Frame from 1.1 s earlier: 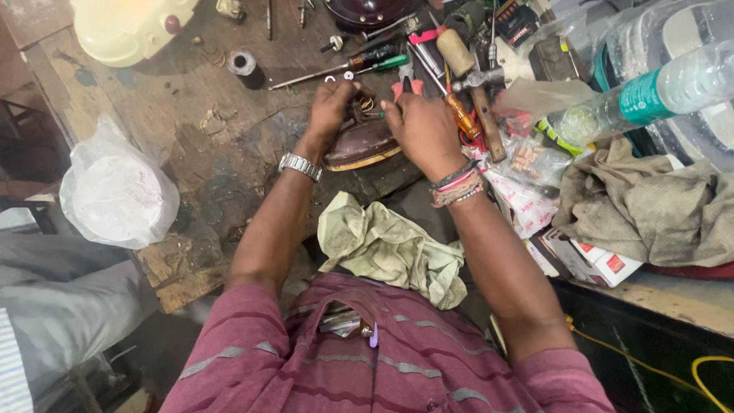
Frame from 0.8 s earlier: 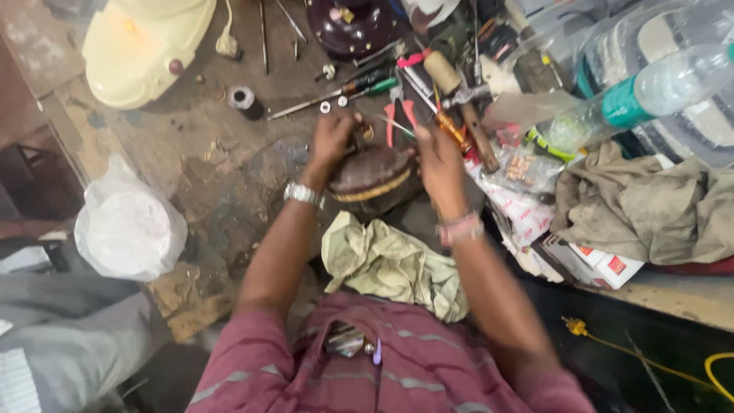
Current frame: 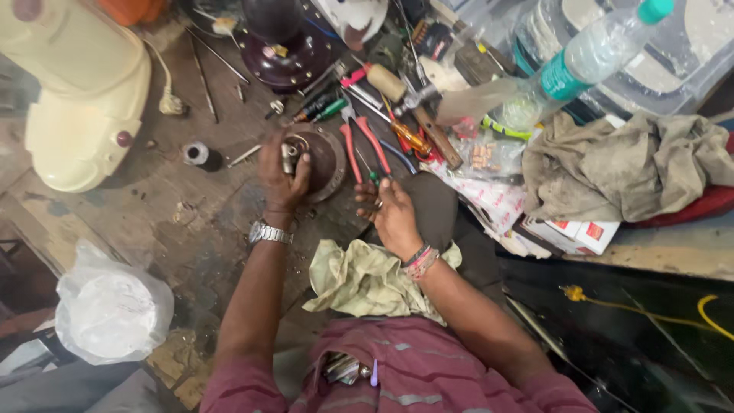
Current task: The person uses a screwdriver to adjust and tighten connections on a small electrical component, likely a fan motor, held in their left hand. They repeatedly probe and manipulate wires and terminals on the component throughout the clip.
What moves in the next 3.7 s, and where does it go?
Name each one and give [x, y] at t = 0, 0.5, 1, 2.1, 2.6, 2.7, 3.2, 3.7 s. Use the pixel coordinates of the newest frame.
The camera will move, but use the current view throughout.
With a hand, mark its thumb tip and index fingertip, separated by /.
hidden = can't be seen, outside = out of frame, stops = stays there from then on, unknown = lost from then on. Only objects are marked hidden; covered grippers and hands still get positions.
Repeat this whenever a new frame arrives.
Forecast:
round brown fan motor with capacitor: [312, 163] [308, 156] [308, 156] [308, 156] [314, 158] [317, 156] [316, 152] [306, 149]
long screwdriver with red, green and yellow handle: hidden hidden hidden [398, 110] [440, 181] [443, 190] [369, 241] [342, 232]
small green screwdriver: [372, 176] [394, 126] hidden [373, 117] stops
left hand: [305, 153]/[284, 126] [311, 199]/[266, 177] [313, 199]/[270, 176] [317, 196]/[271, 174] [294, 177]/[274, 146] [294, 172]/[281, 136] [315, 168]/[299, 164] [311, 166]/[278, 144]
right hand: [385, 182]/[374, 183] [399, 142]/[404, 124] [378, 159]/[376, 153] [407, 135]/[405, 125] [462, 199]/[468, 187] [458, 223]/[454, 207] [369, 275]/[357, 269] [354, 261]/[340, 258]

